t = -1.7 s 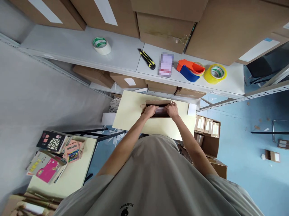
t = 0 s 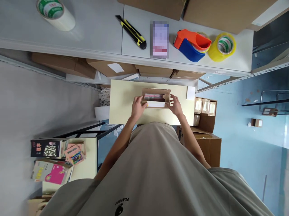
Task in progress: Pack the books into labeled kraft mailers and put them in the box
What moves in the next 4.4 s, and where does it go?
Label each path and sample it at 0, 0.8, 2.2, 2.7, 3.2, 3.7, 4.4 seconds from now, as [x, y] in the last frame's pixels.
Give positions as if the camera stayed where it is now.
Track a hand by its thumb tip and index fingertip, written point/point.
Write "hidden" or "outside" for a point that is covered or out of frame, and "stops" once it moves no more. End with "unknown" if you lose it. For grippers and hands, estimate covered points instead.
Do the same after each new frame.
small kraft cardboard box with white labels: [156, 99] [156, 100] [157, 102] [159, 107] stops
left hand: [146, 103]/[144, 97] [146, 104]/[144, 91] [147, 99]/[143, 98] [149, 104]/[145, 103] stops

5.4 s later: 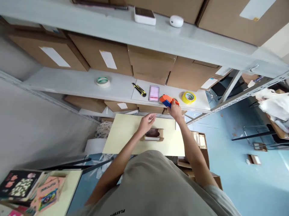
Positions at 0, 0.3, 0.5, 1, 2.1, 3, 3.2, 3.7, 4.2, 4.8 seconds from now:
small kraft cardboard box with white labels: [153, 134] [153, 134] [153, 134] [153, 134] [153, 134] [153, 134] [153, 134] [139, 130] [142, 132] [151, 134]
orange and blue tape dispenser: [168, 101] [159, 119] [154, 122] [145, 130] [148, 137] [145, 129] [147, 130] [147, 132] [145, 133] [161, 134]
left hand: [158, 117]/[157, 115] [155, 128]/[152, 128] [151, 131]/[149, 130] [138, 127]/[139, 125] [140, 131]/[139, 135] [142, 129]/[142, 134] unknown
right hand: [167, 106]/[170, 102] [155, 123]/[157, 121] [151, 127]/[153, 125] [142, 138]/[146, 135] [144, 139]/[155, 140] [141, 131]/[152, 132] [142, 131]/[153, 132] [143, 133]/[152, 131] [141, 134]/[150, 131] [159, 135]/[163, 131]

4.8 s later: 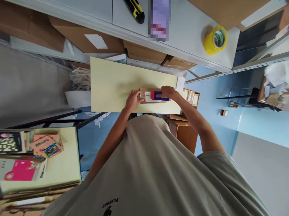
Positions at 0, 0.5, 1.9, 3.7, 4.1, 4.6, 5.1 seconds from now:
small kraft cardboard box with white labels: [150, 96] [149, 96] [151, 96] [139, 86] stops
orange and blue tape dispenser: [160, 95] [160, 96] [170, 96] [156, 102] [158, 111] [166, 110] [168, 114]
left hand: [143, 100]/[142, 93] [152, 103]/[145, 92] [151, 103]/[144, 92] [138, 97]/[139, 90] [149, 106]/[152, 100] [159, 109]/[157, 109] [163, 113]/[160, 114]
right hand: [157, 96]/[162, 92] [157, 96]/[159, 93] [169, 97]/[170, 98] [155, 104]/[157, 103] [155, 115]/[158, 112] [166, 116]/[165, 110] [169, 118]/[167, 110]

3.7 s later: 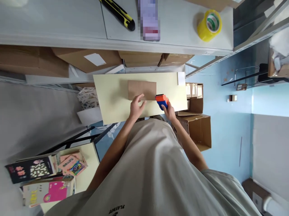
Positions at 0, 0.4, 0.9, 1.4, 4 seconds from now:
orange and blue tape dispenser: [162, 101] [166, 110] [173, 108] [176, 111] [163, 105]
left hand: [143, 101]/[143, 94] [156, 107]/[158, 101] [167, 108]/[165, 109] [172, 111]/[169, 112] [148, 98]/[148, 101]
right hand: [161, 104]/[163, 103] [164, 115]/[166, 111] [175, 114]/[172, 107] [178, 115]/[174, 107] [164, 110]/[162, 106]

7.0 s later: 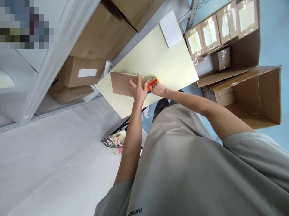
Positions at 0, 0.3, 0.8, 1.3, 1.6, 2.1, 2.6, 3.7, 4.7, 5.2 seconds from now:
small kraft cardboard box with white labels: [127, 85] [127, 82] [130, 82] [126, 84] [110, 96] [110, 96] [128, 85] [133, 87] stops
orange and blue tape dispenser: [152, 84] [152, 86] [154, 65] [143, 57] outside outside outside stops
left hand: [149, 84]/[139, 76] [145, 84]/[143, 80] [153, 88]/[148, 83] [149, 88]/[146, 80] [122, 54]/[92, 25] [94, 18]/outside [124, 63]/[120, 58] [127, 89]/[128, 86] [129, 88]/[129, 86] [129, 89]/[131, 89]
right hand: [153, 88]/[151, 87] [155, 88]/[153, 87] [154, 68]/[155, 68] [136, 64]/[143, 61] [90, 19]/[104, 12] outside [150, 71]/[154, 75] unknown

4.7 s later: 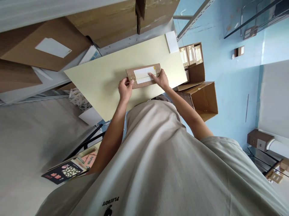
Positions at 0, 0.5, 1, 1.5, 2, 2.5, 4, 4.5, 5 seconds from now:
small kraft cardboard box with white labels: [144, 76] [145, 75] [153, 62] [156, 62] stops
white label sheet: [172, 42] [172, 42] [172, 42] [172, 42] [172, 42] [170, 38] [170, 43] [176, 36] [177, 52]
left hand: [134, 79]/[131, 78] [134, 79]/[133, 81] [144, 79]/[141, 77] [142, 71]/[139, 69] [152, 69]/[148, 65] [159, 63]/[156, 59] [163, 65]/[162, 60] [170, 61]/[171, 56] [171, 59]/[168, 51]
right hand: [149, 70]/[155, 70] [154, 71]/[159, 79] [165, 72]/[163, 67] [167, 57]/[164, 42] [167, 55]/[162, 46] [170, 44]/[168, 47] [165, 36]/[163, 34] [178, 34]/[171, 31] [180, 61]/[175, 64]

